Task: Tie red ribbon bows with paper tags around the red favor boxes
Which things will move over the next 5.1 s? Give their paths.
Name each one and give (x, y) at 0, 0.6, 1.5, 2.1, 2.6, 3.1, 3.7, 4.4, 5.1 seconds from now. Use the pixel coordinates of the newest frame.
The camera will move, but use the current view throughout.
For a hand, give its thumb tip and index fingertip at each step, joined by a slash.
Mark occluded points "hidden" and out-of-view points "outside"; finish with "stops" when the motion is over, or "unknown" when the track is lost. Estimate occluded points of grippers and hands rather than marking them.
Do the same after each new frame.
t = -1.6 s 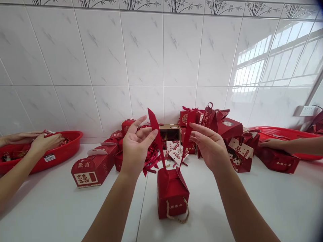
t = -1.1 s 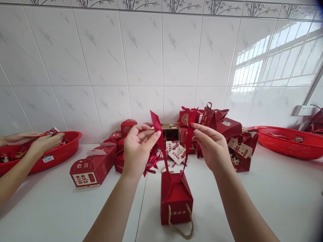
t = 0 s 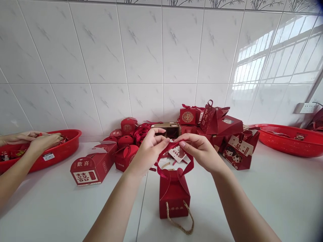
red favor box with gold rope handle: (174, 194) (175, 195) (174, 196) (174, 197) (191, 228) (202, 239) (205, 235) (202, 229) (199, 230)
red satin ribbon: (172, 145) (171, 139) (173, 181) (173, 184) (187, 203) (193, 202) (198, 199) (195, 202) (194, 202)
left hand: (171, 138)/(166, 132) (166, 137)/(167, 130) (159, 182)/(156, 177) (156, 176)/(151, 191) (184, 201)/(180, 207) (187, 205)/(194, 195) (192, 202)/(202, 203) (180, 205)/(181, 208) (181, 201)/(172, 211)
right hand: (180, 143)/(173, 144) (182, 143)/(173, 139) (187, 177)/(187, 165) (193, 186)/(203, 186) (193, 192)/(196, 200) (190, 206)/(196, 208) (202, 207)/(206, 208) (209, 203)/(214, 203) (214, 202)/(217, 204)

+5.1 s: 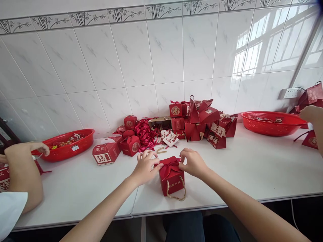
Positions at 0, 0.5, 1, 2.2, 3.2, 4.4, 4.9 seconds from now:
red favor box with gold rope handle: (172, 177) (173, 175) (190, 160) (178, 142) stops
red satin ribbon: (170, 164) (171, 164) (189, 152) (177, 137) (179, 133) stops
white paper tag with red print: (170, 138) (170, 138) (170, 138) (156, 140) (155, 142) (158, 146) (158, 146)
short gold rope: (161, 150) (161, 150) (161, 150) (149, 149) (149, 152) stops
left hand: (162, 163)/(157, 170) (161, 169)/(160, 168) (175, 164)/(175, 152) (170, 150)/(164, 147) (167, 152)/(165, 147) unknown
right hand: (183, 163)/(184, 164) (184, 164)/(183, 163) (195, 166)/(190, 158) (178, 147)/(178, 139) (180, 143)/(178, 134) (173, 155)/(168, 150) (165, 156)/(163, 150)

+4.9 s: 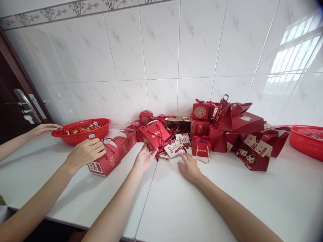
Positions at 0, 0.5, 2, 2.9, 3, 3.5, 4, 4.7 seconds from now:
white paper tag with red print: (173, 149) (177, 145) (178, 155) (185, 144) (191, 136) (185, 140) (183, 147) (177, 150)
right hand: (181, 162)/(179, 154) (183, 157)/(182, 145) (188, 160)/(182, 148) (185, 161)/(185, 146) (188, 155)/(192, 141) (186, 158)/(188, 145) (182, 157)/(185, 145) (185, 157)/(188, 145)

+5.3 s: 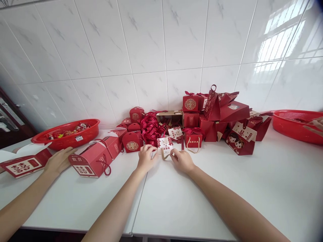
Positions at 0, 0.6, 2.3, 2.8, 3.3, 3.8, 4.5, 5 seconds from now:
red favor box with red cord handle: (133, 141) (133, 141) (133, 141) (133, 141) (133, 141) (133, 142) (158, 137) (175, 144)
red satin ribbon: hidden hidden (153, 149) (153, 147) (157, 147) (167, 161) (163, 160) (165, 159)
left hand: (157, 153)/(157, 151) (150, 155)/(151, 156) unknown
right hand: (172, 155)/(171, 155) (175, 154)/(173, 144) (183, 143)/(181, 147) (189, 140)/(186, 143) (201, 139)/(203, 143) (196, 141)/(199, 145) (191, 142)/(194, 149) (192, 137)/(192, 143)

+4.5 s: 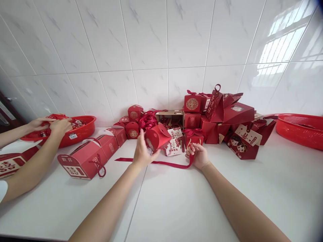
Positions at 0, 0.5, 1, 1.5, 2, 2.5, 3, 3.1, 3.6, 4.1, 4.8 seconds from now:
red favor box with red cord handle: (157, 138) (175, 146) (176, 145) (179, 144) (179, 148) (180, 152) (180, 157) stops
red satin ribbon: (161, 163) (164, 162) (210, 160) (199, 168) (198, 167) (199, 170) (201, 175) (201, 175) (206, 176) (209, 177) (210, 177)
left hand: (158, 149)/(143, 130) (162, 151)/(162, 140) (168, 150)/(167, 138) (172, 136)/(178, 132) (179, 143)/(182, 138) (176, 147)/(183, 143) (182, 149)/(185, 148) (182, 149)/(185, 148) (182, 148)/(185, 148) (183, 147)/(189, 147) (184, 145)/(188, 146)
right hand: (192, 144)/(196, 151) (193, 138)/(193, 146) (248, 99)/(244, 112) (187, 132)/(192, 135) (183, 134)/(190, 137) (187, 138)/(192, 140) (187, 142)/(191, 146) (186, 142)/(191, 147) (187, 145)/(191, 150) (189, 144)/(192, 149) (186, 143)/(191, 149)

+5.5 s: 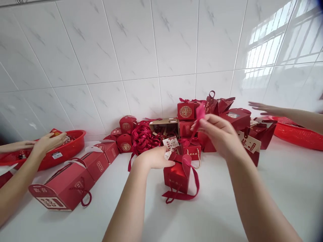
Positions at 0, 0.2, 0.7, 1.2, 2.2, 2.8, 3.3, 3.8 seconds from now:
red favor box with red cord handle: (177, 174) (177, 171) (177, 173) (179, 174) (181, 175) (182, 175) (185, 169) (184, 168)
red satin ribbon: (193, 173) (203, 147) (189, 167) (188, 165) (186, 163) (180, 158) (184, 154) (184, 157)
left hand: (175, 162)/(170, 156) (171, 158)/(171, 158) (165, 155)/(171, 152) (170, 156)/(173, 150) (161, 137)/(158, 132) (173, 146)/(169, 145) (167, 149)/(167, 147) (163, 164)/(162, 163)
right hand: (201, 121)/(199, 127) (253, 112)/(242, 120) (176, 156)/(186, 155) (174, 154)/(182, 156) (197, 170)/(200, 168) (205, 147)/(201, 146) (209, 147)/(203, 147) unknown

